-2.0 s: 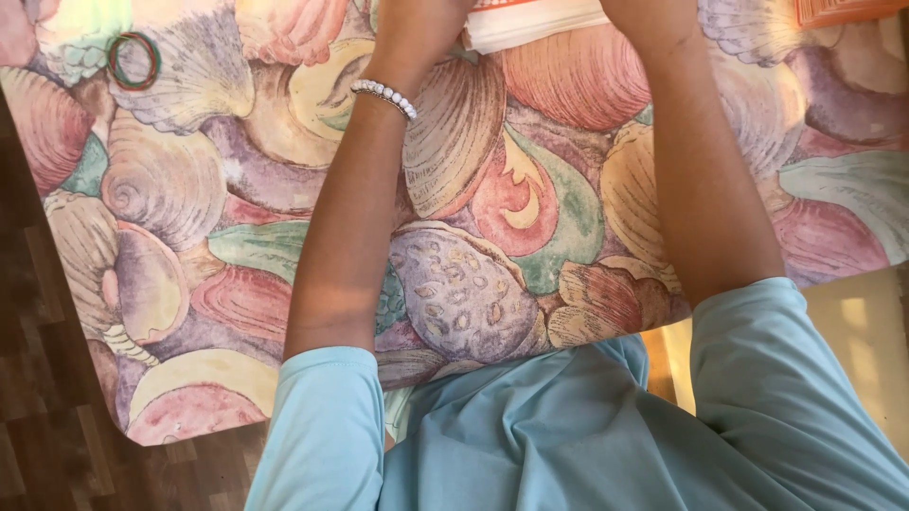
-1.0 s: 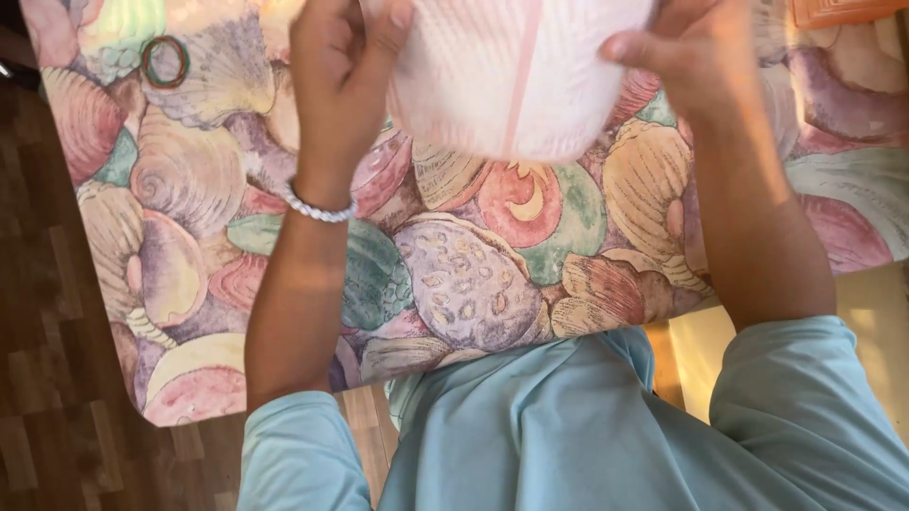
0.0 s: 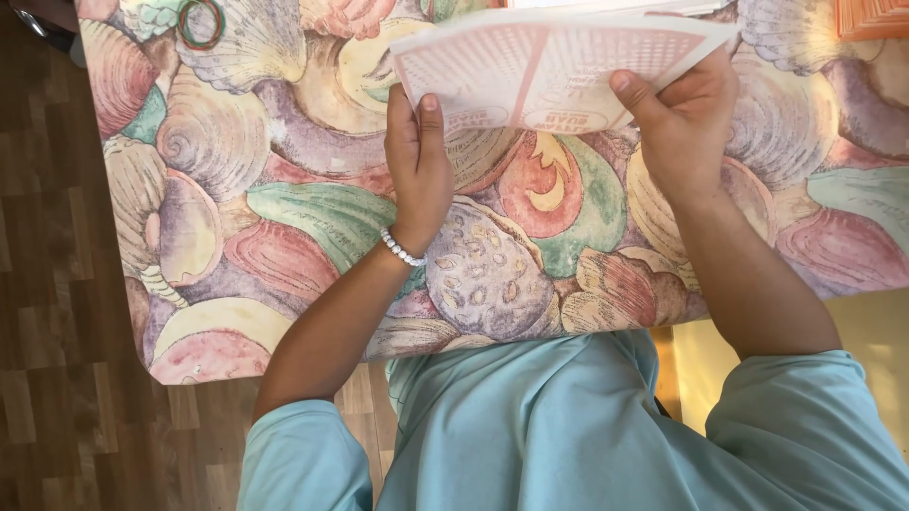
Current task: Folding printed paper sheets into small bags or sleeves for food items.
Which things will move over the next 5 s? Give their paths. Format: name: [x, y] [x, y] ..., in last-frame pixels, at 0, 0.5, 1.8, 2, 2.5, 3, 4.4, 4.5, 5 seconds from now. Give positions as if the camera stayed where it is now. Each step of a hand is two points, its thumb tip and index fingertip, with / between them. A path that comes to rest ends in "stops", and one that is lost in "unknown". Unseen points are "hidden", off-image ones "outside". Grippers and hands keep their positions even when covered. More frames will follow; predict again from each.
pink printed Waffle Haus paper sheets: [537, 71] [539, 74] [549, 178] [549, 234] [540, 210] [538, 204] [530, 205] [530, 206] [531, 182]
left hand: [429, 99]/[437, 94] [429, 98]/[440, 100] [449, 202]/[471, 190] [444, 221]/[424, 173] [468, 141]/[472, 132] [459, 132]/[463, 142] [459, 146]/[448, 159] [460, 147]/[455, 153] [474, 145]/[456, 70]
right hand: [610, 71]/[636, 36] [605, 73]/[638, 34] [559, 81]/[564, 94] [529, 132]/[531, 134] [520, 136]/[514, 131] [523, 134]/[521, 125] [531, 146]/[520, 144] [532, 146]/[518, 143] [574, 105]/[556, 113]

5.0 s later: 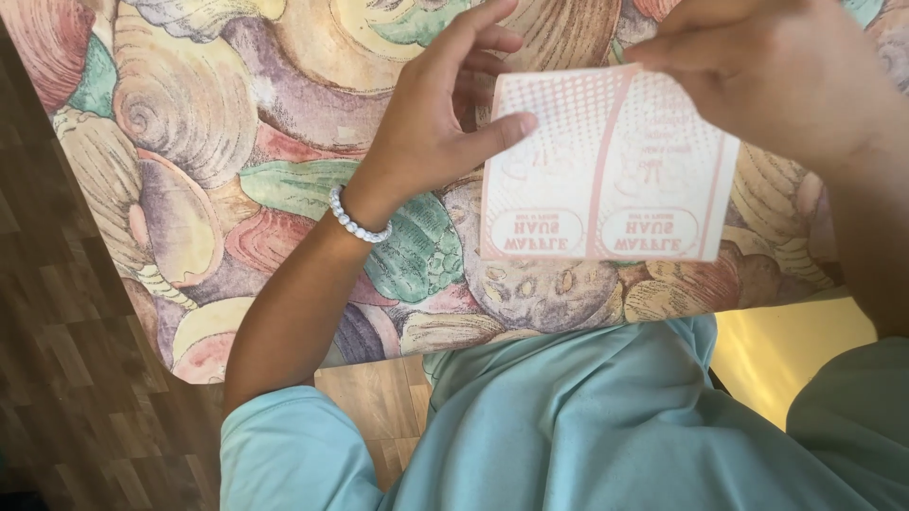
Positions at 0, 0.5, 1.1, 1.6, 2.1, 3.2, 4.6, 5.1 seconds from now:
pink printed Waffle Haus paper sheets: [608, 162] [646, 53] [628, 45] [624, 45] [599, 44] [608, 175] [607, 181] [609, 183]
left hand: [535, 119]/[512, 8] [511, 58]/[498, 108] [519, 81]/[519, 89] [526, 79]/[533, 78] [518, 77]/[526, 67] [498, 107]/[503, 110] [480, 127]/[479, 139] [474, 138]/[478, 160]
right hand: [671, 44]/[643, 58] [769, 62]/outside [705, 44]/[727, 15] [699, 40]/[723, 20] [580, 127]/outside [541, 101]/[539, 98] [564, 114]/[557, 112] [569, 114]/[564, 115]

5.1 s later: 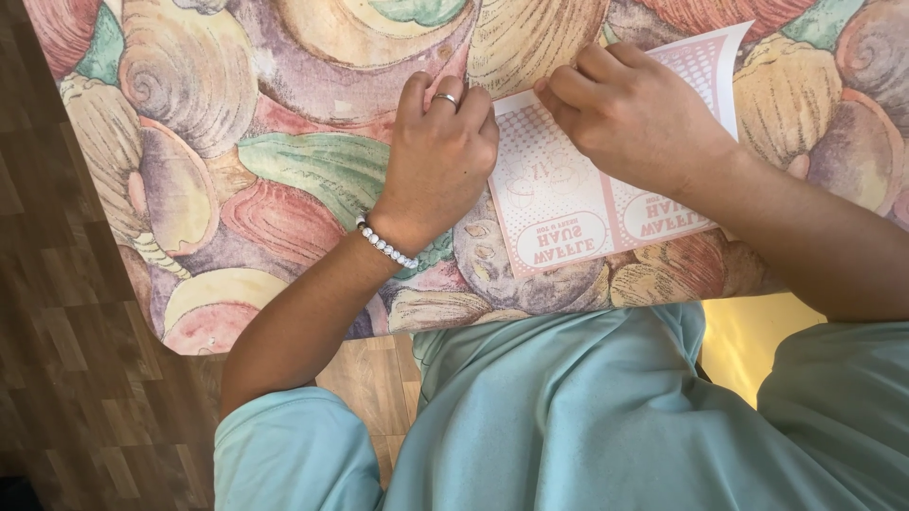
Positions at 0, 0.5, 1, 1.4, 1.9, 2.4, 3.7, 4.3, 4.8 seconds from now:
left hand: [471, 114]/[474, 138] [470, 116]/[474, 139] [479, 143]/[492, 112] [497, 175]/[496, 120] [499, 175]/[500, 118] [501, 170]/[493, 100] [554, 154]/[535, 88] stops
right hand: [565, 95]/[559, 96] [557, 106]/[526, 93] [552, 112]/[524, 104] [551, 115]/[516, 97] [550, 110]/[519, 100] [553, 108]/[514, 98] [680, 54]/[644, 64] [679, 51]/[659, 56] [721, 36]/[703, 60]

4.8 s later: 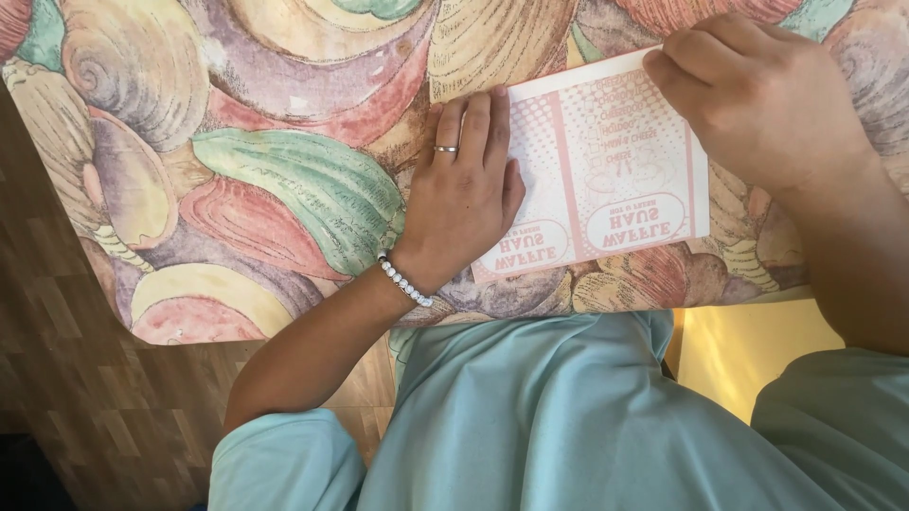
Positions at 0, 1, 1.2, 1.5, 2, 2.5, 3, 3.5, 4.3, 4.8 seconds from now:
left hand: [516, 161]/[500, 90] [517, 163]/[512, 83] [516, 162]/[511, 82] [526, 156]/[535, 73] [510, 133]/[549, 75] [509, 134]/[551, 72] [510, 135]/[548, 74] [509, 123]/[573, 65] [494, 123]/[570, 59] [473, 146]/[501, 86]
right hand: [692, 45]/[673, 69] [676, 65]/[627, 59] [684, 63]/[616, 62] [672, 63]/[614, 63] [673, 62]/[609, 68] [661, 39]/[673, 64] [700, 33]/[674, 57] [664, 43]/[650, 59] [790, 34]/[764, 67] [673, 75]/[630, 65]

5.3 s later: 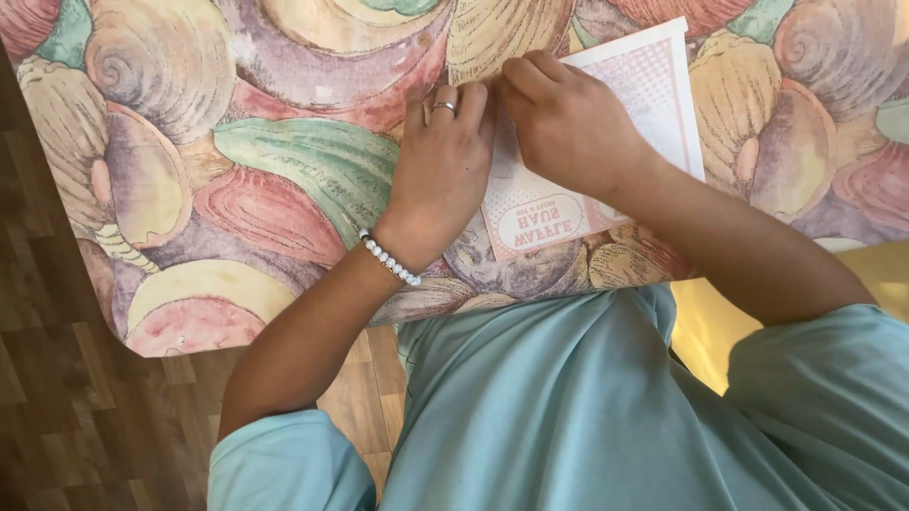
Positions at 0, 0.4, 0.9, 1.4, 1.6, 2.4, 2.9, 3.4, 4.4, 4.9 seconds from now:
pink printed Waffle Haus paper sheets: [577, 150] [577, 149] [576, 147] [584, 147] [585, 146] [621, 23] [598, 31] [623, 66] [636, 20] [646, 15]
left hand: [471, 131]/[481, 108] [472, 121]/[479, 119] [474, 127]/[483, 99] [588, 131]/[581, 37] [583, 128]/[568, 76] [563, 43]/[526, 82] [567, 58]/[556, 82] [570, 57]/[548, 89] [532, 23]/[505, 70] [565, 54]/[566, 45]
right hand: [533, 103]/[509, 103] [699, 52]/[657, 53] [688, 52]/[638, 51] outside outside outside outside outside [635, 85]/outside [630, 57]/[654, 10]

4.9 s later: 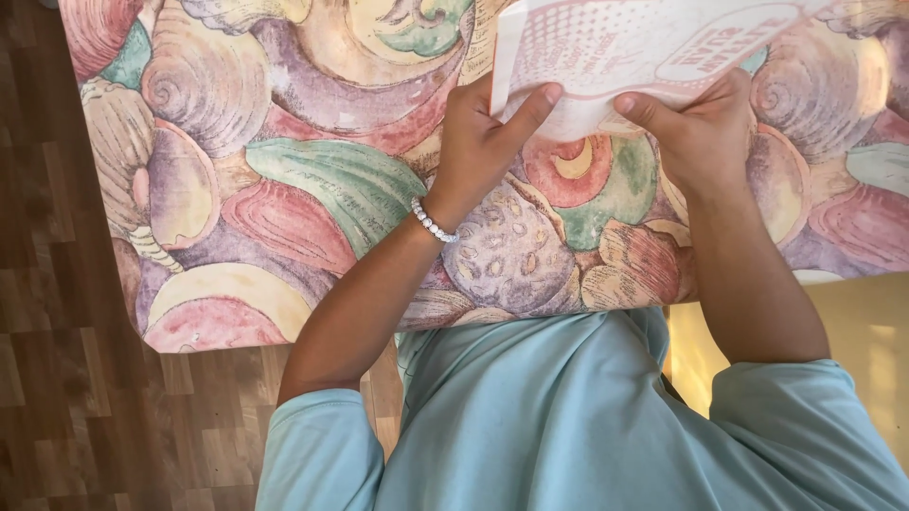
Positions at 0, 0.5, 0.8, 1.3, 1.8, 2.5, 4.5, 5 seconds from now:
pink printed Waffle Haus paper sheets: [625, 64] [596, 91] [613, 175] [569, 193] stops
left hand: [553, 93]/[556, 86] [553, 94]/[553, 111] [571, 172]/[525, 197] [496, 148]/[487, 124] [501, 155]/[490, 103] [503, 152]/[496, 100] [512, 166]/[533, 157] [496, 156]/[491, 102]
right hand: [614, 98]/[634, 60] [567, 46]/outside [544, 27]/[553, 37] [497, 91]/[504, 90] [501, 96]/[503, 90] [503, 107]/[515, 114] unknown

